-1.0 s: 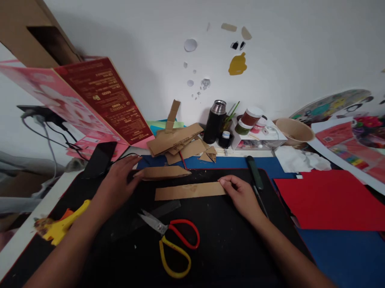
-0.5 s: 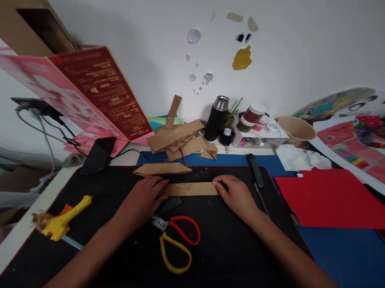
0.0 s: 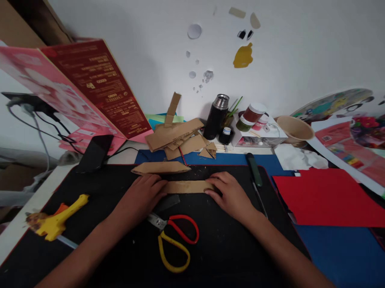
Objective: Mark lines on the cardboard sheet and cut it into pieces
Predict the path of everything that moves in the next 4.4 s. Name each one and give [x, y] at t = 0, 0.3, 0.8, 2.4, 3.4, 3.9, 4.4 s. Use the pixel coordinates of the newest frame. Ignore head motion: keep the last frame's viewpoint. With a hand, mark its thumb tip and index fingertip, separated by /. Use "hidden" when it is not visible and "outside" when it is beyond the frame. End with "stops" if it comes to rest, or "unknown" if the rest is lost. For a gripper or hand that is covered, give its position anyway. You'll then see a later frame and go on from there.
clear plastic ruler: [168, 204] [168, 204] [153, 210] [133, 196] [176, 203] [177, 183] [177, 187]
left hand: [164, 190]/[167, 184] [163, 192]/[165, 185] [138, 220]/[141, 204] [127, 211]/[122, 212] [161, 200]/[157, 209] [172, 194]/[177, 186] [171, 203]/[176, 191]
right hand: [207, 190]/[205, 183] [207, 189]/[204, 184] [206, 190]/[201, 187] [175, 229]/[171, 227] [198, 190]/[192, 188] [201, 182]/[196, 182] [196, 190]/[193, 184]

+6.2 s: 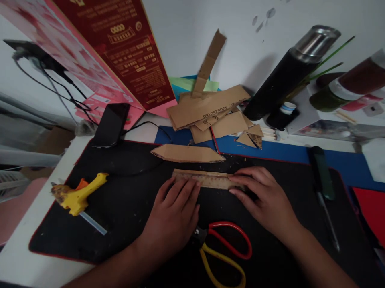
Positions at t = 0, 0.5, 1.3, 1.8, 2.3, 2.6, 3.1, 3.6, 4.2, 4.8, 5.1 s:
right hand: [233, 187]/[229, 180] [233, 188]/[228, 179] [235, 186]/[230, 181] [237, 185]/[230, 180] [237, 185]/[230, 180] [236, 185]/[230, 180] [236, 185]/[229, 180] [243, 182]/[237, 179] [264, 176]/[257, 174] [262, 181]/[254, 178] [262, 183]/[253, 179]

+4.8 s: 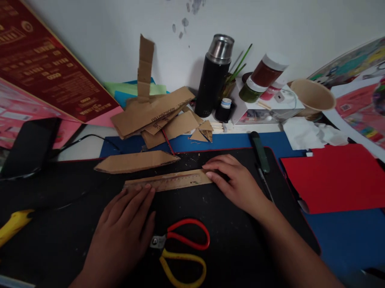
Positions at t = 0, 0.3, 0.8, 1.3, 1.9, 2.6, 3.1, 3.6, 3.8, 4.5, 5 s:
clear plastic ruler: [161, 185] [161, 185] [163, 183] [166, 183] [185, 184] [216, 178] [205, 177] [204, 177] stops
left hand: [151, 211]/[156, 190] [150, 211]/[156, 189] [150, 211]/[156, 189] [156, 214]/[155, 190] [180, 213]/[176, 190] [234, 219]/[222, 188] [240, 216]/[226, 187] [238, 216]/[225, 188] [239, 215]/[225, 189] [238, 214]/[226, 185] [237, 214]/[226, 185]
right hand: [209, 172]/[202, 170] [209, 173]/[201, 172] [216, 169]/[210, 166] [232, 161]/[224, 162] [235, 163]/[227, 165] [238, 164]/[228, 165] [233, 168]/[223, 169] [227, 169]/[219, 170] [226, 170]/[217, 172] [236, 163]/[228, 163] [237, 159]/[229, 160]

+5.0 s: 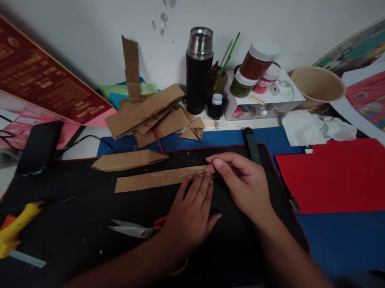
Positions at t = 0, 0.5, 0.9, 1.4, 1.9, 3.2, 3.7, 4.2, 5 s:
clear plastic ruler: [189, 175] [189, 175] [189, 175] [189, 175] [188, 175] [187, 175] [187, 176] [186, 179] [185, 221]
left hand: [221, 211]/[213, 183] [222, 210]/[213, 182] [221, 209]/[212, 184] [221, 210]/[212, 184] [221, 210]/[212, 184] [220, 210]/[212, 183] [221, 209]/[212, 184] [218, 208]/[214, 184] [185, 210]/[192, 202]
right hand: [213, 159]/[206, 160] [210, 163]/[202, 164] [206, 165]/[199, 166] [206, 167]/[199, 168] [205, 166]/[199, 167] [209, 163]/[203, 164] [210, 162]/[203, 163] [211, 161]/[203, 162] [202, 164]/[196, 166]

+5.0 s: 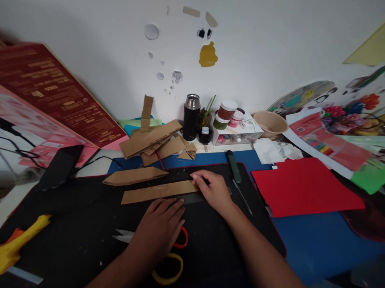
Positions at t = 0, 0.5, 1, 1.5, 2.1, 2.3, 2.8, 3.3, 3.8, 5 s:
long rectangular cardboard strip: [162, 190] [162, 190] [172, 188] [167, 190] [170, 189] [170, 188] [153, 149] [129, 129] [158, 160] [142, 170]
clear plastic ruler: [183, 200] [171, 203] [177, 204] stops
scissors with red and yellow handles: [150, 240] [150, 240] [150, 240] [150, 240] [149, 241] [149, 243] [157, 240] [179, 195] [191, 152] [191, 164]
left hand: [181, 217]/[187, 211] [159, 222]/[168, 218] [164, 194]/[170, 183] [156, 198]/[161, 187] [163, 194]/[167, 185] [163, 196]/[165, 185] [134, 167]/[137, 158] [107, 154]/[114, 147] [151, 166]/[153, 152] [161, 163]/[162, 182]
right hand: [195, 175]/[190, 178] [191, 177]/[188, 180] [204, 175]/[200, 181] [191, 194]/[190, 200] [160, 280]/[159, 246] [160, 272]/[159, 251] [166, 261]/[163, 245] [182, 217]/[169, 201] [192, 150]/[181, 161] [183, 165]/[179, 179]

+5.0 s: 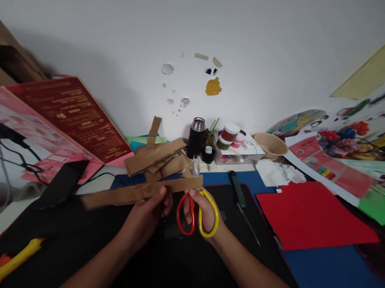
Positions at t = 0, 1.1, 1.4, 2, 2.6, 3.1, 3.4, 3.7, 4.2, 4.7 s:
long rectangular cardboard strip: [147, 190] [108, 183] [113, 185] [122, 190] [126, 189] [135, 189] [134, 189] [131, 187] [129, 187] [126, 193]
scissors with red and yellow handles: [197, 186] [171, 211] [175, 207] [176, 205] [177, 205] [181, 205] stops
left hand: [170, 186]/[167, 205] [138, 171]/[142, 178] unknown
right hand: [190, 187]/[184, 202] [167, 216]/[158, 216] [169, 213]/[163, 209] [171, 206]/[163, 212] [172, 207]/[164, 212] [170, 206]/[167, 210] [169, 207]/[166, 211] [169, 210]/[164, 212] [168, 211]/[164, 211] [170, 208]/[166, 210]

